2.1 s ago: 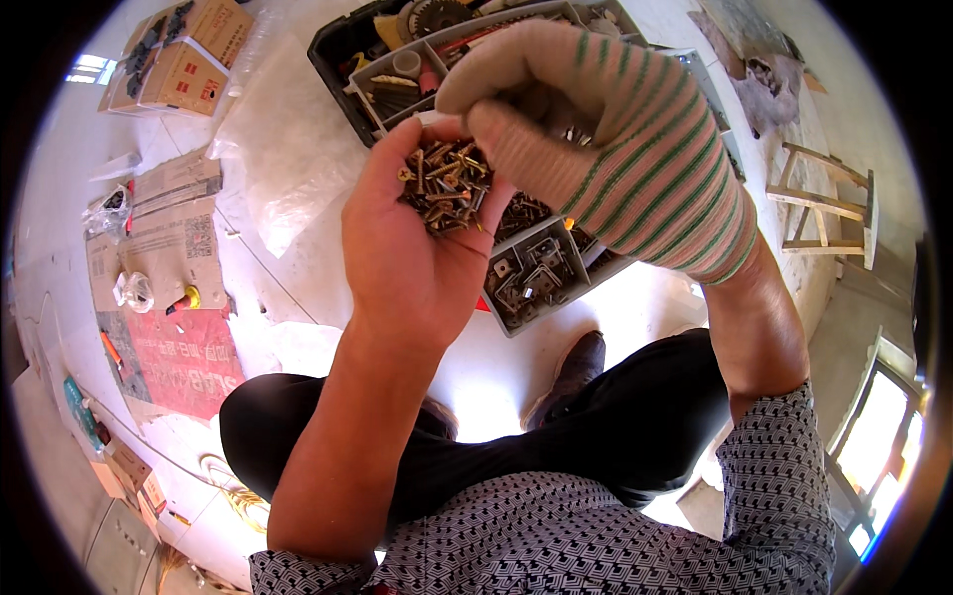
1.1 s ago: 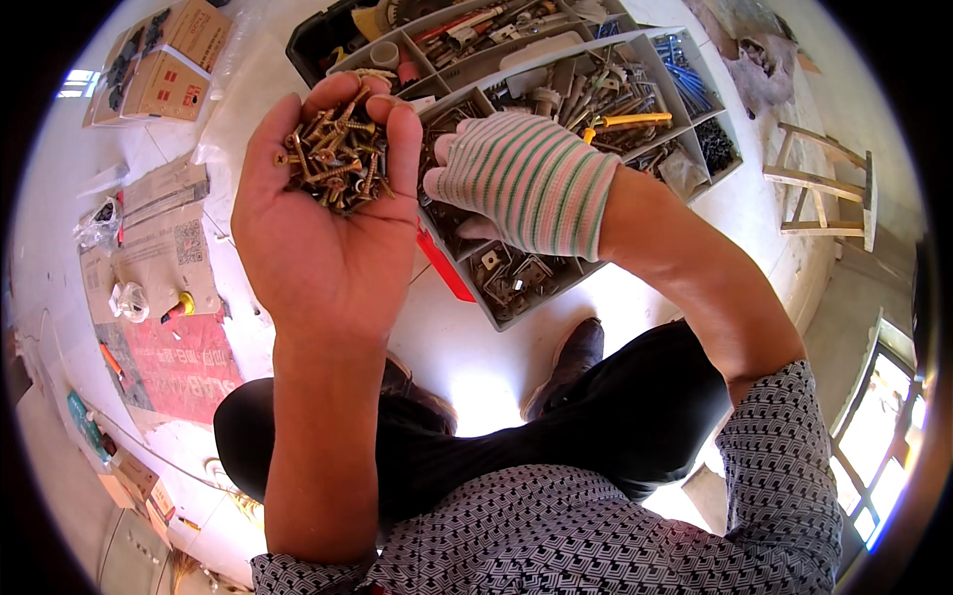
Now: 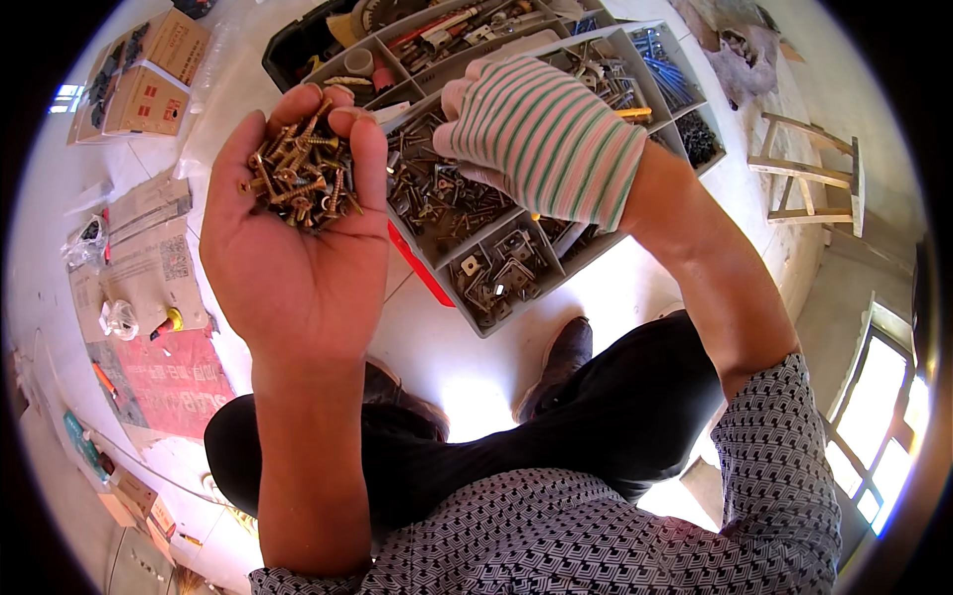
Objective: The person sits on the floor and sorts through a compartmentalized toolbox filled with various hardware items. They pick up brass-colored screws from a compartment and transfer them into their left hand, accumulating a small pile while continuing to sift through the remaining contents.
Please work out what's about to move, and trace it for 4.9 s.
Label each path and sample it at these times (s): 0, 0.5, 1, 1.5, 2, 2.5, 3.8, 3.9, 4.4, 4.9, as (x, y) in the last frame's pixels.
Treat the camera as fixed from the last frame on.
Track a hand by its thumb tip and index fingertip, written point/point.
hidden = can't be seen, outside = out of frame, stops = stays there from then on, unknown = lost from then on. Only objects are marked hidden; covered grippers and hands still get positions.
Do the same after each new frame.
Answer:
pile of brass screws: (301, 174) (299, 177) (294, 174) (288, 175) (294, 176) (304, 172) (369, 216) (394, 192) (247, 169) (254, 176)
brass screw: hidden hidden hidden hidden hidden (437, 145) (326, 200) hidden hidden hidden
left hand: (255, 131)/(297, 101) (251, 138)/(295, 106) (243, 140)/(291, 104) (237, 138)/(286, 100) (242, 138)/(295, 99) (250, 133)/(304, 99) (336, 136)/(380, 105) (337, 128)/(387, 98) (199, 137)/(232, 96) (210, 139)/(240, 95)
right hand: (471, 162)/(454, 138) (484, 185)/(452, 158) (462, 146)/(455, 127) (448, 182)/(423, 149) (447, 177)/(443, 163) (454, 165)/(454, 149) (373, 189)/(352, 165) (395, 154)/(374, 126) (441, 157)/(434, 133) (436, 188)/(414, 167)

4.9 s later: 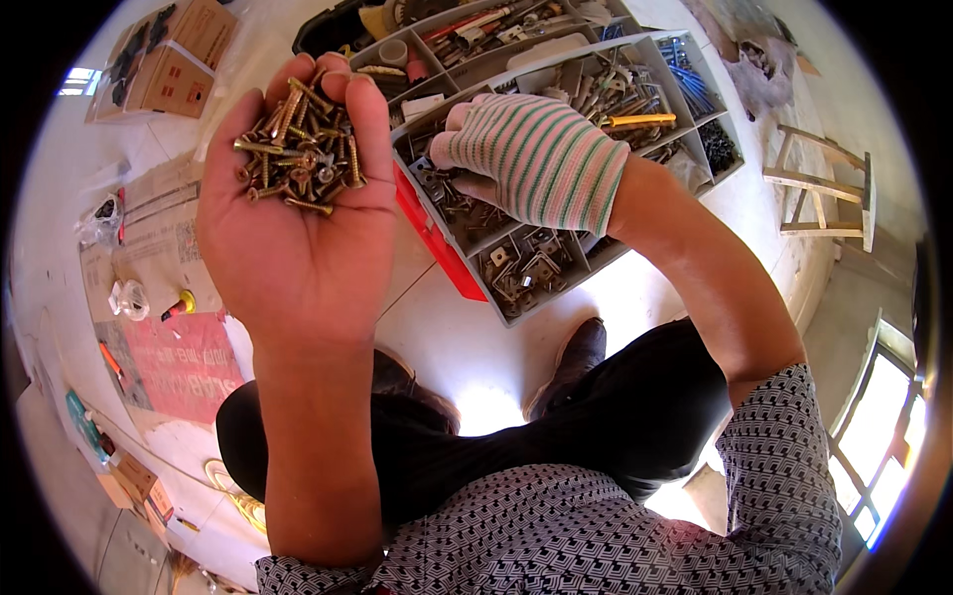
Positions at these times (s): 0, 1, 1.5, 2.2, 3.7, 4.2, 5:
pile of brass screws: (299, 147) (318, 145) (317, 144) (311, 147) (337, 144) (337, 141) (353, 132)
left hand: (255, 107)/(292, 66) (263, 106)/(307, 71) (266, 107)/(312, 69) (262, 107)/(316, 63) (275, 105)/(334, 61) (281, 103)/(340, 61) (279, 102)/(345, 57)
right hand: (470, 178)/(448, 156) (481, 209)/(455, 188) (476, 206)/(461, 193) (487, 195)/(479, 183) (496, 179)/(498, 158) (494, 196)/(482, 177) (501, 186)/(492, 188)

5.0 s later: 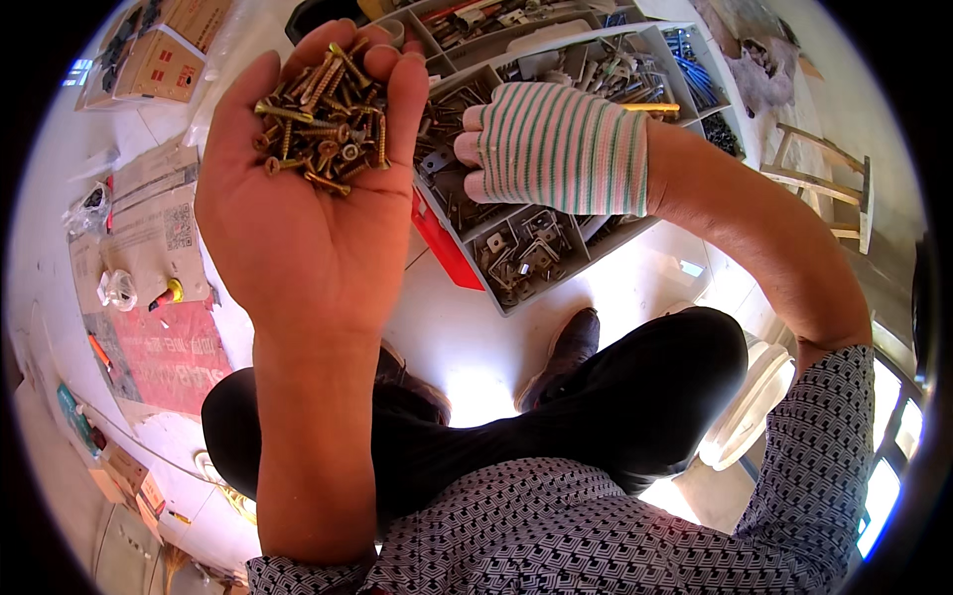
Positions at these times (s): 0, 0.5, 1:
pile of brass screws: (322, 122) (304, 136) (354, 137)
left hand: (245, 94)/(315, 44) (242, 98)/(308, 47) (295, 103)/(353, 67)
right hand: (475, 177)/(466, 180) (479, 176)/(472, 167) (438, 149)/(434, 116)

